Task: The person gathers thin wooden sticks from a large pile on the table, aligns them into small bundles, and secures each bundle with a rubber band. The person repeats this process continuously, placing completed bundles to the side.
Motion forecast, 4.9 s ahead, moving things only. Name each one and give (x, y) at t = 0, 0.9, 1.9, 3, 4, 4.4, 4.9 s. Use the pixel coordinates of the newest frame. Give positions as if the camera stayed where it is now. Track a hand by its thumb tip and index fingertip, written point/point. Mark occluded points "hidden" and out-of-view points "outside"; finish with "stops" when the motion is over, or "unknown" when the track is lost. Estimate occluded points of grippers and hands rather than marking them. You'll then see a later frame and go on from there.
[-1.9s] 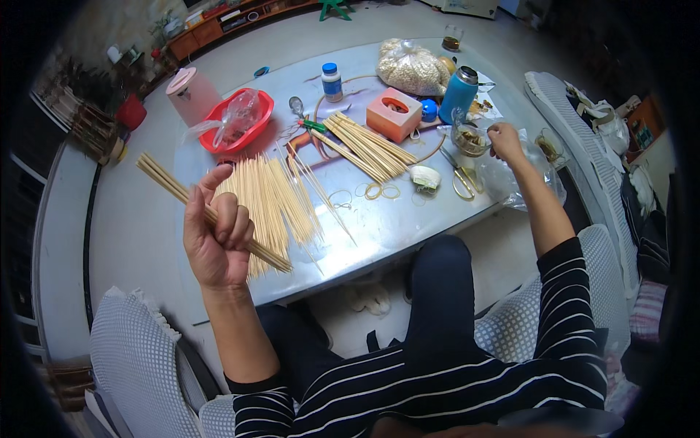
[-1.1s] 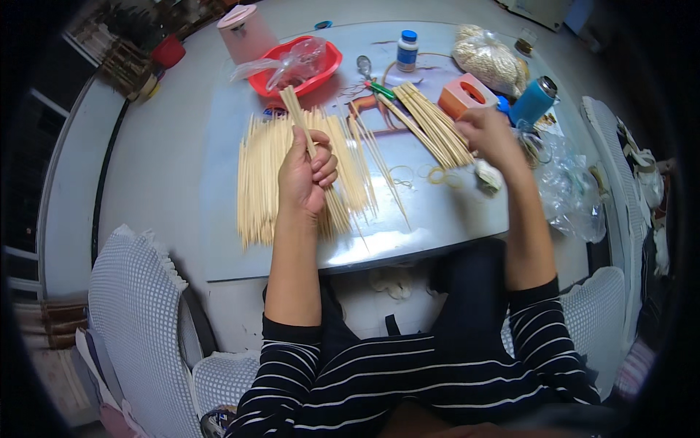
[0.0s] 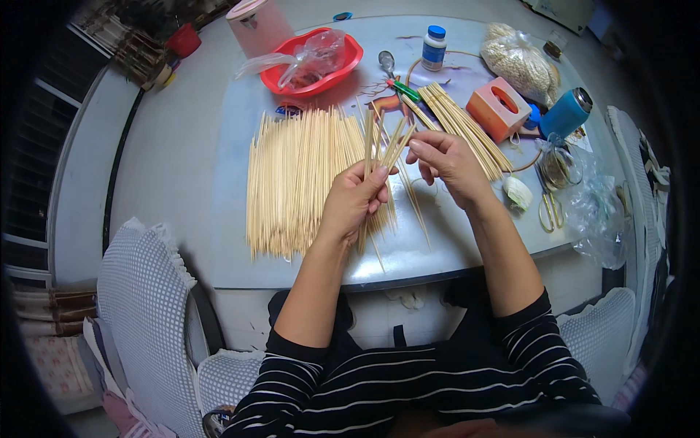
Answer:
bundle of wooden sticks: (372, 181) (389, 189) (395, 202) (356, 193) (362, 189) (373, 188) (362, 187)
yellow rubber band: hidden hidden hidden hidden (439, 167) (409, 186) (399, 181)
left hand: (385, 167)/(394, 173) (394, 172)/(407, 183) (404, 181)/(419, 199) (375, 166)/(381, 179) (388, 172)/(391, 178) (404, 180)/(398, 187) (389, 171)/(386, 182)
right hand: (413, 140)/(407, 150) (411, 150)/(411, 154) (406, 159)/(404, 162) (462, 173)/(458, 171) (441, 167)/(443, 168) (413, 182)/(417, 183) (405, 174)/(407, 179)

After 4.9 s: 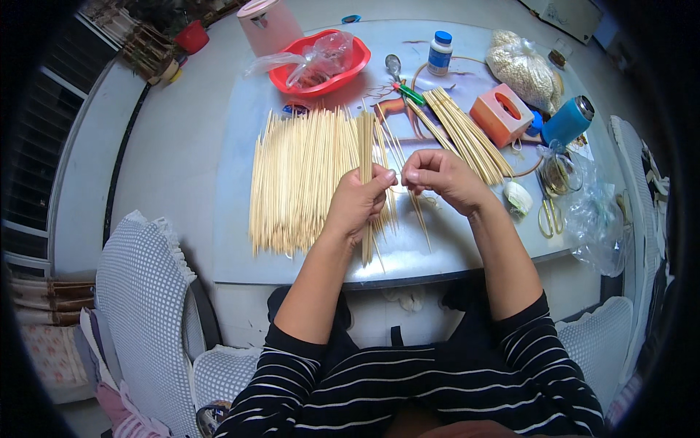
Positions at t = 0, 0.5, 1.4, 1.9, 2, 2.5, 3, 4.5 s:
bundle of wooden sticks: (365, 186) (362, 182) (377, 187) (394, 187) (389, 187) (387, 189) (399, 193) (357, 191)
yellow rubber band: (401, 182) (409, 165) (417, 170) (427, 151) (435, 157) (426, 160) (424, 157) (365, 174)
left hand: (392, 172)/(389, 182) (384, 165)/(387, 182) (365, 150)/(377, 208) (396, 164)/(389, 213) (398, 166)/(385, 212) (399, 174)/(377, 211) (394, 164)/(390, 217) (332, 166)/(379, 162)
right hand: (408, 175)/(409, 180) (427, 162)/(404, 159) (425, 162)/(431, 185) (448, 147)/(425, 116) (454, 144)/(431, 115) (440, 150)/(422, 122) (424, 155)/(413, 145) (425, 179)/(427, 165)

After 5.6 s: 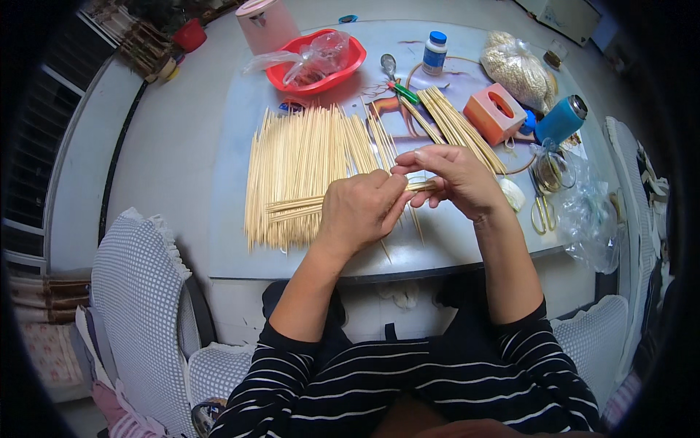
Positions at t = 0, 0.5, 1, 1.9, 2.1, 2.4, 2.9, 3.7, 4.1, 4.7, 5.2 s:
bundle of wooden sticks: (352, 200) (370, 196) (382, 187) (381, 196) (370, 205) (345, 189) (349, 187) (440, 132) (446, 135) stops
yellow rubber band: (413, 183) (415, 175) (403, 155) (403, 163) (388, 159) (324, 138) (311, 143) hidden hidden hidden hidden
left hand: (404, 193)/(402, 184) (409, 191)/(413, 176) (387, 161)/(403, 185) (395, 173)/(407, 161) (384, 164)/(398, 154) (321, 141)/(333, 125) (296, 138)/(320, 134) (300, 137)/(322, 133) (311, 142)/(333, 138) (317, 142)/(340, 140) (347, 151)/(367, 160)
right hand: (420, 149)/(403, 163) (419, 138)/(396, 160) (405, 160)/(402, 137) (413, 154)/(404, 138) (407, 155)/(397, 125) (362, 218)/(353, 209) (368, 204)/(370, 222) (453, 141)/(455, 143) (456, 144)/(463, 137) (439, 178)/(442, 173) (400, 177)/(408, 172)

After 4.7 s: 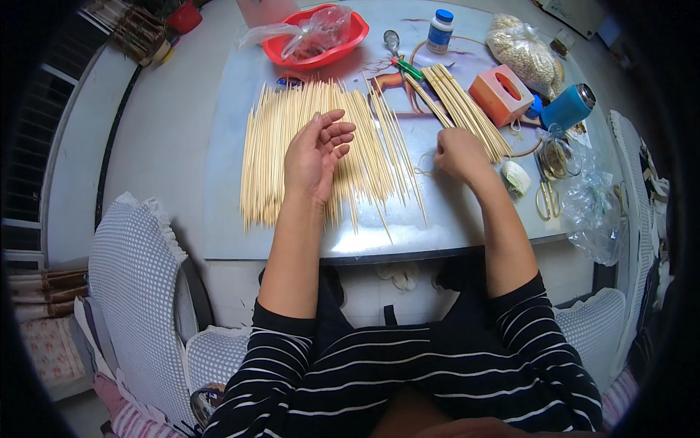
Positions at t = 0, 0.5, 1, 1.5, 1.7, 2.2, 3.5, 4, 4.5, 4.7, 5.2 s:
bunch of wooden sticks: (390, 142) (390, 142) (393, 150) (398, 153) (398, 152) (374, 127) (400, 128) (409, 119) (382, 156) stops
left hand: (316, 116)/(341, 114) (349, 125)/(369, 136) (378, 139)/(394, 155) (377, 142)/(392, 155) (379, 144)/(392, 155) (387, 128)/(386, 122) (405, 142)/(406, 115) (393, 138)/(394, 113) (369, 126)/(385, 130) (370, 123)/(382, 136) (378, 131)/(385, 130)
right hand: (444, 156)/(446, 152) (403, 154)/(411, 150) (389, 151)/(403, 153) (393, 162)/(403, 159) (394, 162)/(403, 158) (378, 154)/(384, 153) (385, 140)/(376, 131) (392, 131)/(387, 144) (385, 147)/(373, 173) (385, 143)/(387, 172) (386, 148)/(386, 176)

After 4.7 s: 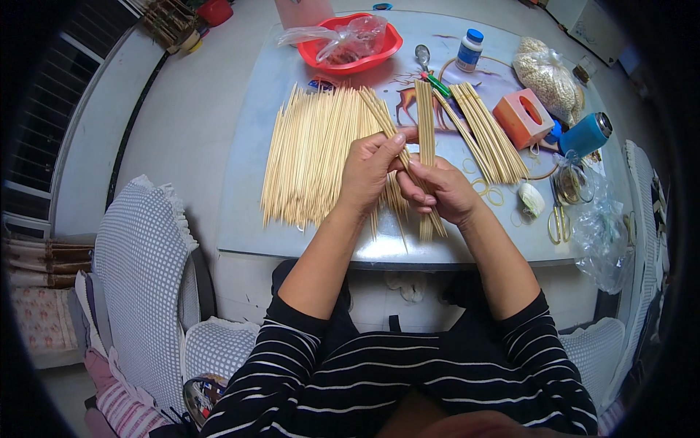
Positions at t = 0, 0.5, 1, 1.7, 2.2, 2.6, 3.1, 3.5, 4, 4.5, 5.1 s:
left hand: (400, 134)/(410, 148) (407, 142)/(413, 142) (407, 143)/(410, 145) (395, 132)/(408, 129) (392, 131)/(410, 125) (389, 129)/(406, 122) (398, 135)/(412, 133) (403, 138)/(417, 145) (407, 143)/(416, 148) (397, 135)/(402, 140) (401, 137)/(400, 141)
right hand: (413, 154)/(412, 183) (413, 159)/(411, 186) (407, 162)/(404, 188) (410, 154)/(398, 170) (409, 153)/(395, 157) (409, 155)/(400, 162) (408, 154)/(397, 168) (406, 162)/(393, 188) (409, 159)/(394, 192) (417, 153)/(399, 184) (410, 164)/(401, 190)

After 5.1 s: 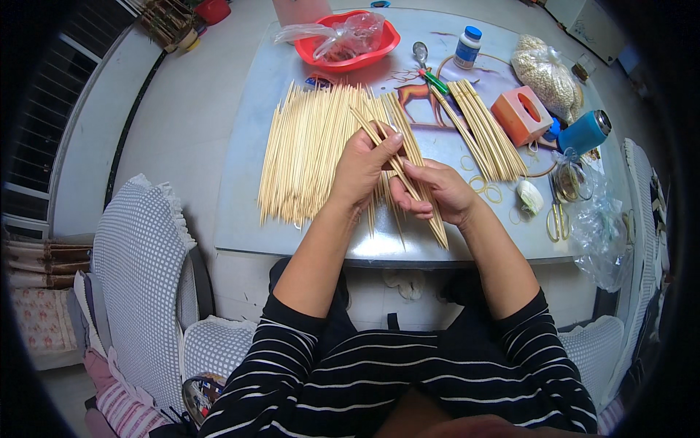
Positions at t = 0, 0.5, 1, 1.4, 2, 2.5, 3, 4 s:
bunch of wooden sticks: (411, 171) (407, 177) (407, 177) (406, 177) (406, 178) (407, 178) (411, 171) (447, 148)
left hand: (398, 134)/(397, 138) (403, 138)/(406, 139) (402, 138)/(405, 143) (400, 139)/(405, 143) (399, 137)/(407, 139) (400, 136)/(407, 134) (376, 123)/(393, 128) (434, 164)/(433, 130)
right hand: (407, 161)/(399, 187) (400, 166)/(396, 189) (401, 166)/(398, 196) (402, 168)/(396, 194) (402, 167)/(388, 178) (403, 171)/(390, 178) (404, 169)/(381, 167) (417, 143)/(413, 161)

